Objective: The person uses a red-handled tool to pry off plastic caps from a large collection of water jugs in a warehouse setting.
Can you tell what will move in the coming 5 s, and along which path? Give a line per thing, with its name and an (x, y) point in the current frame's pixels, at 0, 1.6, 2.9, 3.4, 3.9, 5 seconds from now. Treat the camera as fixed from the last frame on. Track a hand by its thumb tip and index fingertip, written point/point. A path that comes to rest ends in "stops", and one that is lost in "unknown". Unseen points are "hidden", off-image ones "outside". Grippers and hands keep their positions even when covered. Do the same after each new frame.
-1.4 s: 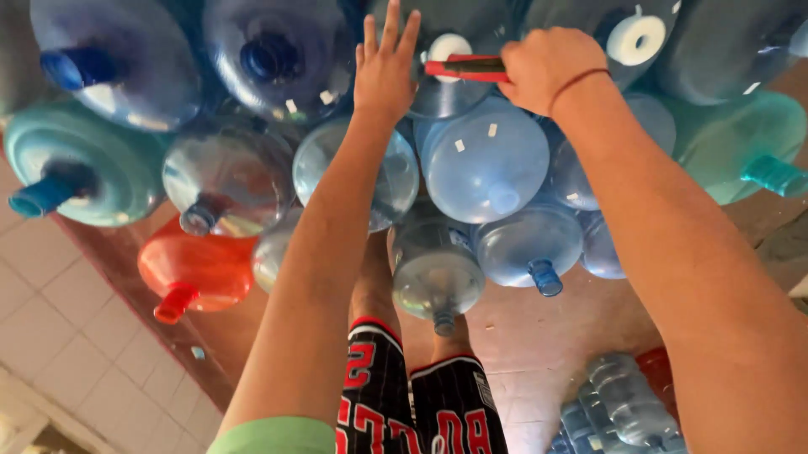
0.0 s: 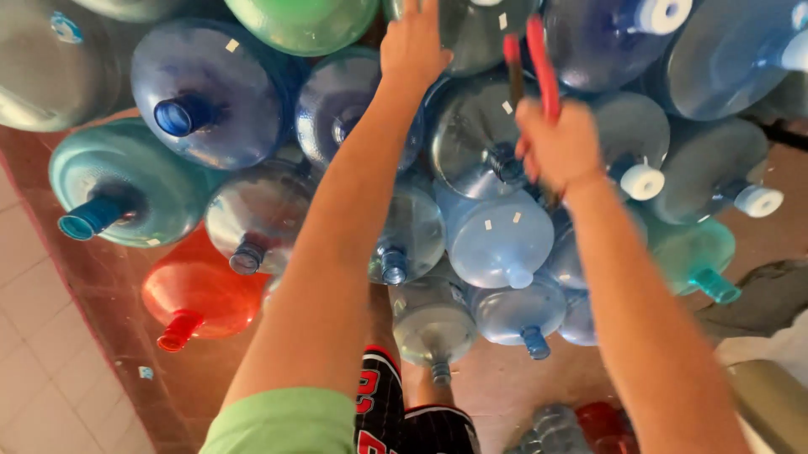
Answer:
red-handled pliers: (535, 95) hidden (615, 268) (608, 204) (588, 220) (591, 303)
white plastic jug cap: hidden hidden (542, 171) hidden hidden (481, 253)
white plastic jug cap: (486, 3) hidden (552, 168) hidden hidden (487, 221)
white plastic jug cap: (643, 182) (643, 182) (643, 182) (617, 183) (606, 190) (516, 188)
left hand: (446, 53)/outside (447, 56)/(438, 6) (557, 190)/(566, 145) (583, 164)/(598, 144) (568, 166)/(599, 143) (507, 251)/(502, 213)

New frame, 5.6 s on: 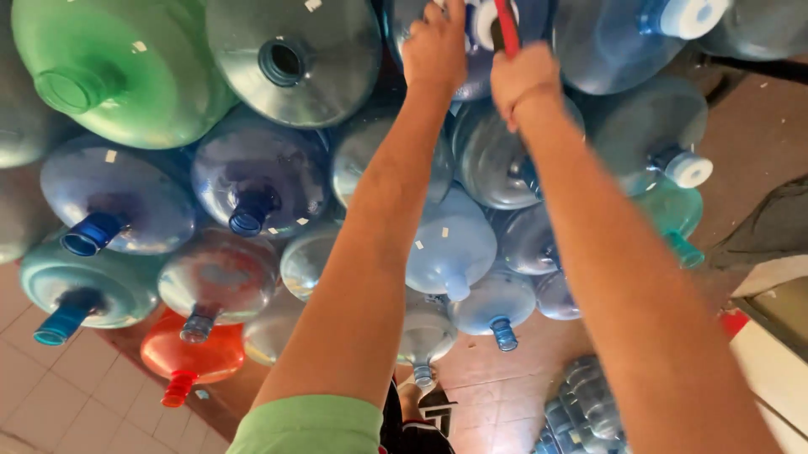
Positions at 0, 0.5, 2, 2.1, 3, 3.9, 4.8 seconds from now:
red-handled pliers: (506, 28) (486, 70) hidden hidden hidden hidden hidden
white plastic jug cap: (490, 23) (481, 32) outside outside outside hidden hidden
left hand: (448, 48)/(448, 5) (440, 56)/(436, 14) outside outside outside outside outside
right hand: (510, 62)/(504, 86) (472, 86)/(471, 101) outside outside outside outside outside

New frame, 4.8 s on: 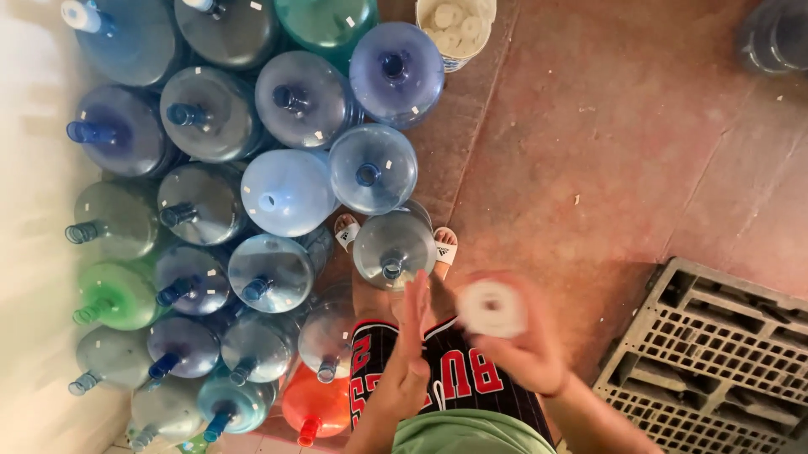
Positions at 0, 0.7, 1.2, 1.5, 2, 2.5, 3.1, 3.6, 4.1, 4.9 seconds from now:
red-handled pliers: hidden hidden hidden (394, 269) (235, 5) (244, 9) (256, 24) (212, 83) (178, 61) (132, 32)
white plastic jug cap: (198, 3) hidden hidden hidden hidden outside outside (10, 44) hidden hidden
left hand: (421, 362)/(413, 282) (411, 308)/(401, 286) (402, 332)/(395, 318) (293, 266)/(288, 256) (260, 62)/(236, 41) (246, 44)/(233, 28) (265, 57)/(238, 38) (158, 64)/(141, 64) (202, 68)/(148, 49) (188, 77)/(163, 66)
right hand: (485, 356)/(482, 300) (383, 434)/(379, 430) unknown

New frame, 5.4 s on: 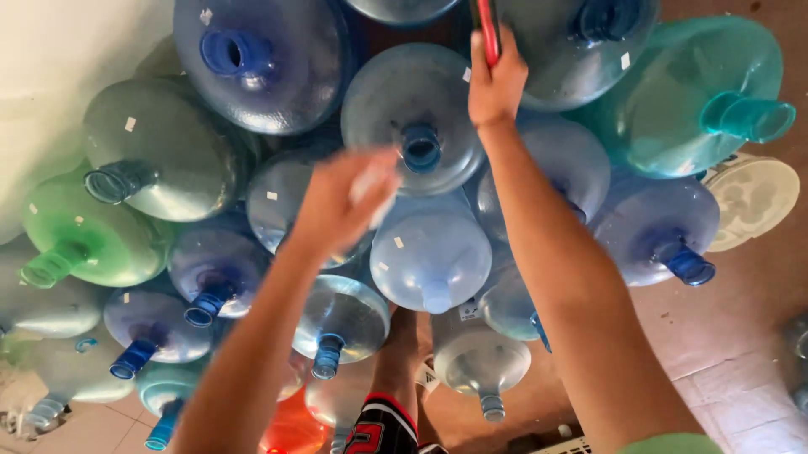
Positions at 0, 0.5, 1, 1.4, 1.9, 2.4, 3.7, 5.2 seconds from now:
red-handled pliers: (487, 30) outside outside outside outside outside hidden hidden
white plastic jug cap: (374, 187) outside outside outside outside outside outside hidden
left hand: (392, 177)/(395, 149) outside/(466, 423) outside outside outside outside outside unknown
right hand: (479, 44)/(482, 48) outside outside outside outside outside outside unknown

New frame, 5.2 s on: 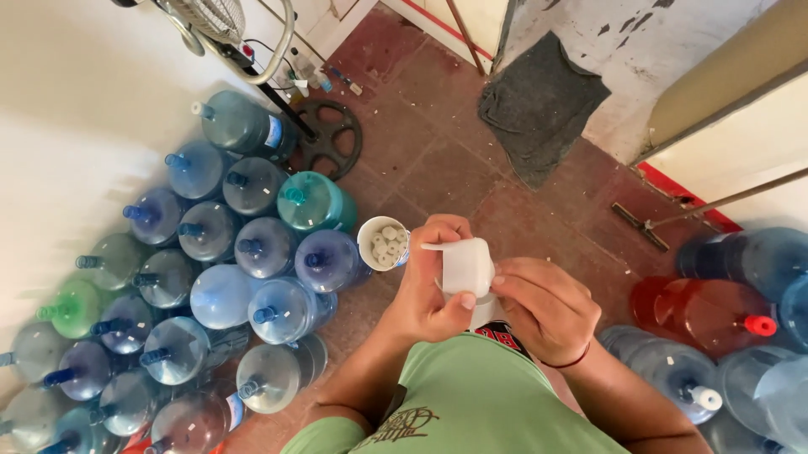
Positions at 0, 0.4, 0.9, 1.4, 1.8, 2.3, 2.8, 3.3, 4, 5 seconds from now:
white plastic jug cap: (480, 311) (487, 317) (486, 331) (475, 331) (479, 329) (473, 328) (462, 335) (460, 339) (413, 334) (351, 266)
white plastic jug cap: (465, 266) (468, 270) (468, 281) (451, 286) (454, 285) (448, 285) (436, 294) (434, 297) (393, 289) (303, 232)
left hand: (471, 295)/(455, 240) (477, 301)/(459, 246) (475, 309)/(456, 257) (469, 315)/(437, 269) (468, 311)/(442, 267) (460, 315)/(432, 270) (449, 318)/(424, 278) (444, 322)/(421, 281) (399, 315)/(380, 270) (316, 256)/(291, 217)
right hand: (497, 279)/(493, 283) (494, 275)/(495, 286) (497, 288)/(494, 295) (486, 296)/(482, 285) (486, 294)/(483, 294) (479, 294)/(471, 295) (464, 302)/(461, 305) (463, 301)/(455, 306) (426, 293)/(415, 296) (330, 235)/(324, 243)

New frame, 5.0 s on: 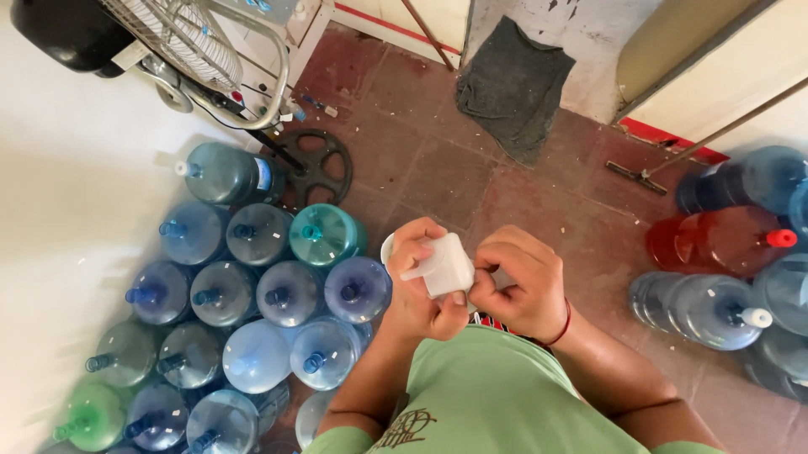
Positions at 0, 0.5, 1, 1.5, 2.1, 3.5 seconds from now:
white plastic jug cap: (510, 285) (467, 263) (500, 185) (529, 116) (410, 287) hidden
white plastic jug cap: (446, 265) (441, 229) (498, 136) (503, 102) (415, 241) hidden
left hand: (458, 286)/(430, 252) (455, 253)/(425, 218) (507, 167)/(485, 132) (524, 110)/(489, 81) (415, 263)/(390, 278) (453, 295)/(459, 303)
right hand: (479, 260)/(479, 270) (473, 236)/(473, 232) (531, 125)/(531, 131) (526, 113)/(513, 88) (449, 225)/(441, 210) (373, 168)/(371, 183)

